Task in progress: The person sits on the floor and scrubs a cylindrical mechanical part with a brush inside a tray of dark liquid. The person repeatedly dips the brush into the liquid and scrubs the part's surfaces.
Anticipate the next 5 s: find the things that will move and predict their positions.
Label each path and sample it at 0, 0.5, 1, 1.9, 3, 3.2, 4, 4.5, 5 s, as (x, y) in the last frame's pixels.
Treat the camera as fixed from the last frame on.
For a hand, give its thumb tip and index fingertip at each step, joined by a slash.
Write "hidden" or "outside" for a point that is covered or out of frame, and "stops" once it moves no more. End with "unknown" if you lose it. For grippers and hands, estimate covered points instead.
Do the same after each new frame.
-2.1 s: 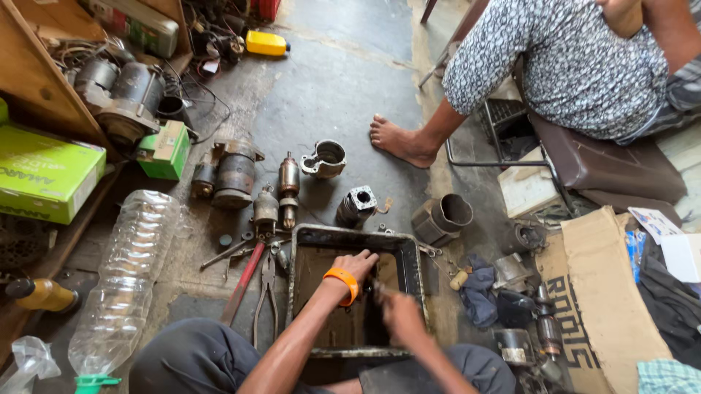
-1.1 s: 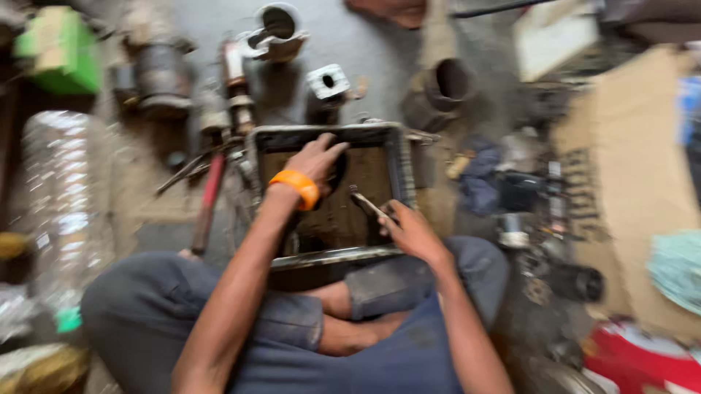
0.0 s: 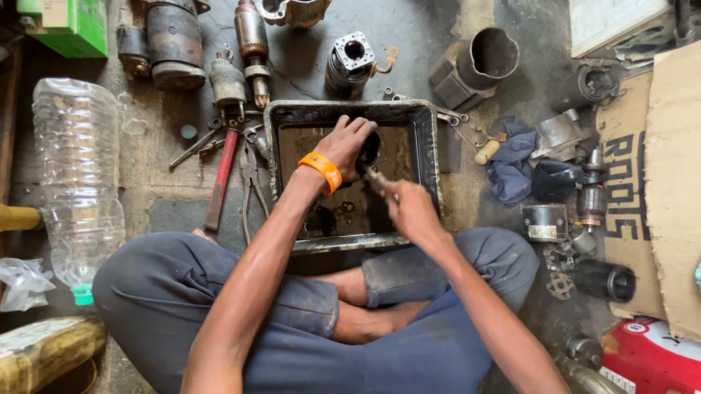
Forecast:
black cup-shaped metal motor end cap: (366, 149) (370, 157) (375, 160) (370, 164) (369, 167) (370, 155) (351, 152) (365, 157) (382, 162)
small toothbrush-style scrubbing brush: (382, 186) (392, 184) (385, 200) (374, 205) (379, 204) (388, 186) (383, 181) (387, 182) (394, 181)
left hand: (354, 170)/(373, 126) (353, 172)/(374, 139) (361, 166)/(377, 144) (357, 168)/(375, 143) (354, 178)/(381, 136) (351, 179)/(376, 140) (333, 174)/(366, 129) (357, 175)/(380, 133) (363, 173)/(403, 140)
right hand: (394, 189)/(385, 184) (399, 190)/(399, 186) (405, 209)/(397, 198) (386, 202)/(384, 192) (390, 203)/(385, 201) (396, 203)/(390, 196) (390, 188)/(386, 175) (386, 188)/(384, 188) (395, 185)/(393, 185)

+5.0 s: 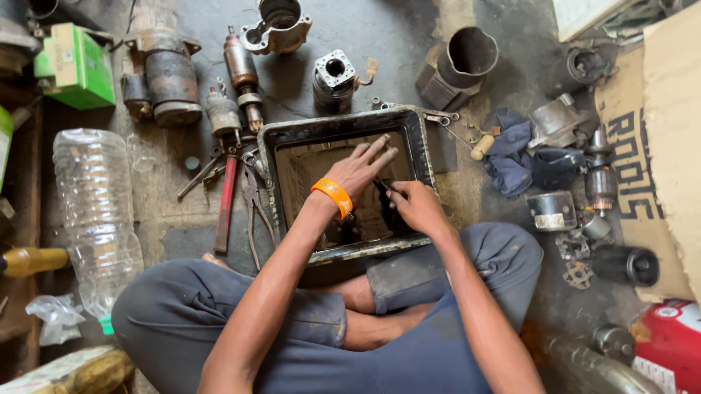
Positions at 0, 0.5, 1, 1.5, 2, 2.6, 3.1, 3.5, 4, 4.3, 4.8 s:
black cup-shaped metal motor end cap: (376, 172) (366, 151) (365, 157) (364, 155) (364, 170) (363, 169) (366, 169) (367, 170) (365, 173) (368, 171) (369, 160)
small toothbrush-style scrubbing brush: (389, 188) (388, 200) (385, 184) (375, 191) (388, 187) (380, 202) (391, 172) (389, 178) (377, 209) (375, 210) (383, 191)
left hand: (359, 184)/(392, 148) (354, 188)/(369, 134) (355, 174)/(373, 129) (359, 159)/(366, 141) (351, 177)/(370, 146) (350, 179)/(369, 150) (352, 187)/(370, 154) (353, 185)/(370, 154) (352, 182)/(370, 156) (353, 182)/(372, 152) (358, 175)/(380, 139)
right hand: (389, 192)/(388, 192) (403, 208)/(396, 201) (385, 188)/(382, 178) (381, 196)/(374, 182) (393, 198)/(387, 193) (386, 204)/(375, 197) (399, 191)/(388, 182) (407, 191)/(392, 179) (384, 214)/(376, 207) (380, 210)/(373, 201) (383, 200)/(382, 190)

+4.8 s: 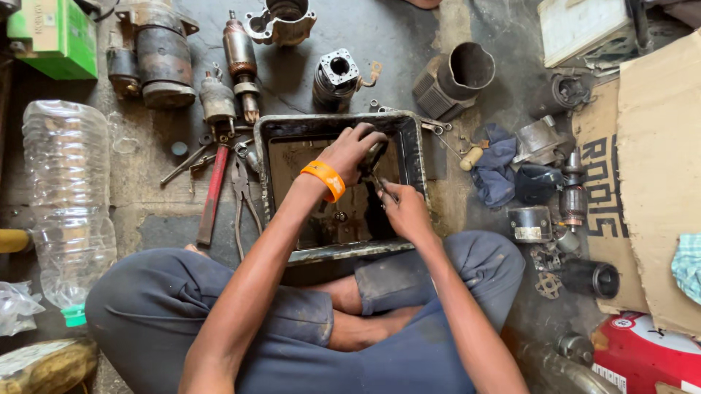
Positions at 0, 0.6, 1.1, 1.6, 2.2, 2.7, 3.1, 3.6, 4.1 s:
black cup-shaped metal motor end cap: (371, 154) (364, 145) (368, 152) (368, 159) (368, 168) (370, 164) (366, 166) stops
small toothbrush-style scrubbing brush: (382, 187) (383, 202) (384, 186) (392, 177) (375, 205) (385, 185) (388, 180) (383, 193) (382, 192)
left hand: (358, 169)/(385, 135) (349, 167)/(374, 127) (351, 168)/(377, 134) (355, 170)/(379, 145) (354, 170)/(381, 146) (356, 178)/(379, 150) (354, 186)/(375, 151) (350, 185)/(374, 148) (347, 185)/(370, 149)
right hand: (382, 195)/(381, 186) (390, 212)/(387, 203) (390, 191)/(385, 183) (395, 188)/(389, 187) (383, 199)/(373, 186) (395, 200)/(385, 187) (393, 197)/(378, 177) (398, 192)/(378, 170) (400, 204)/(377, 176)

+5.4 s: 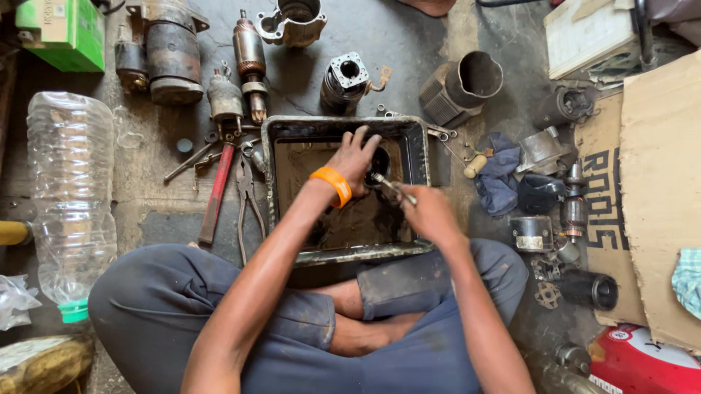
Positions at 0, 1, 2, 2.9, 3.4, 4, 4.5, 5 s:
black cup-shaped metal motor end cap: (375, 165) (367, 166) (370, 172) (359, 164) stops
small toothbrush-style scrubbing brush: (394, 189) (385, 189) (382, 191) (375, 176) (374, 181) (366, 187) (379, 171) (377, 164)
left hand: (359, 188)/(378, 137) (353, 183)/(379, 150) (351, 189)/(380, 157) (352, 187)/(357, 136) stops
right hand: (406, 200)/(401, 188) (393, 197)/(384, 193) (394, 202)/(389, 195) (380, 182)/(373, 172) (383, 189)/(375, 184) (370, 190)/(363, 181) (387, 187)/(376, 181) (384, 186)/(377, 174)

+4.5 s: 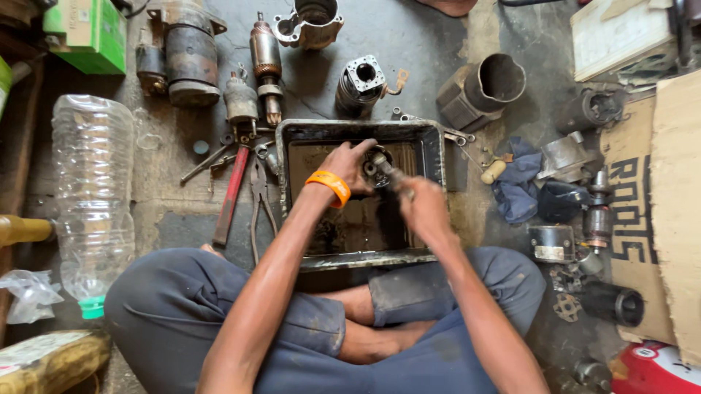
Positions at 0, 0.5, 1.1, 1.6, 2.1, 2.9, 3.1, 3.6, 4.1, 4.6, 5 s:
small toothbrush-style scrubbing brush: (394, 176) (392, 169) (386, 186) (391, 173) (378, 187) (387, 189) (388, 191) (385, 187) (391, 181) (390, 186) (391, 169)
left hand: (368, 192)/(373, 139) (369, 191)/(373, 141) (371, 190)/(374, 141) (368, 190)/(374, 139) (362, 192)/(374, 141) (354, 185)/(385, 144) (354, 185)/(386, 144) (369, 189)/(378, 137) (368, 188)/(376, 139) stops
right hand: (402, 193)/(391, 186) (399, 191)/(392, 179) (394, 192)/(383, 178) (393, 187)/(386, 174) (386, 194)/(378, 185) (401, 200)/(389, 192) (395, 197)/(385, 188) (391, 191)/(385, 179) (401, 198)/(394, 191) (403, 202)/(394, 193) (398, 185)/(391, 171)

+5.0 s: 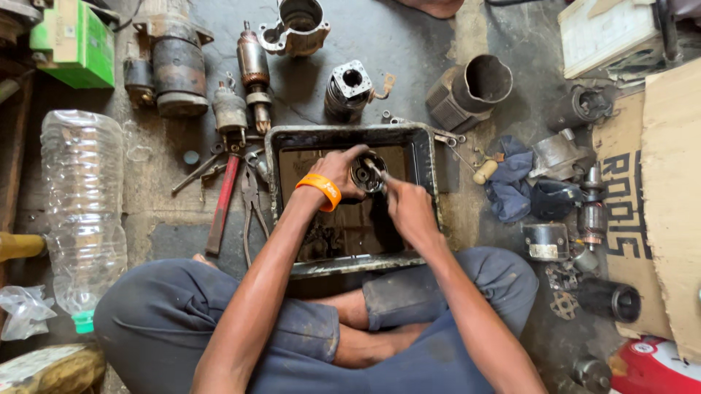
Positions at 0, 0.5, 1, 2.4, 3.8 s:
black cup-shaped metal motor end cap: (368, 173) (367, 173) (369, 169) (373, 162) (383, 167)
small toothbrush-style scrubbing brush: (380, 175) (378, 177) (385, 171) (395, 225) (395, 233)
left hand: (358, 198)/(364, 149) (361, 197)/(365, 147) (360, 193)/(364, 141) (370, 190)/(371, 139) (392, 191)/(374, 137)
right hand: (388, 191)/(381, 177) (389, 189)/(382, 179) (394, 186)/(387, 174) (408, 236)/(406, 223) (402, 241)/(401, 232)

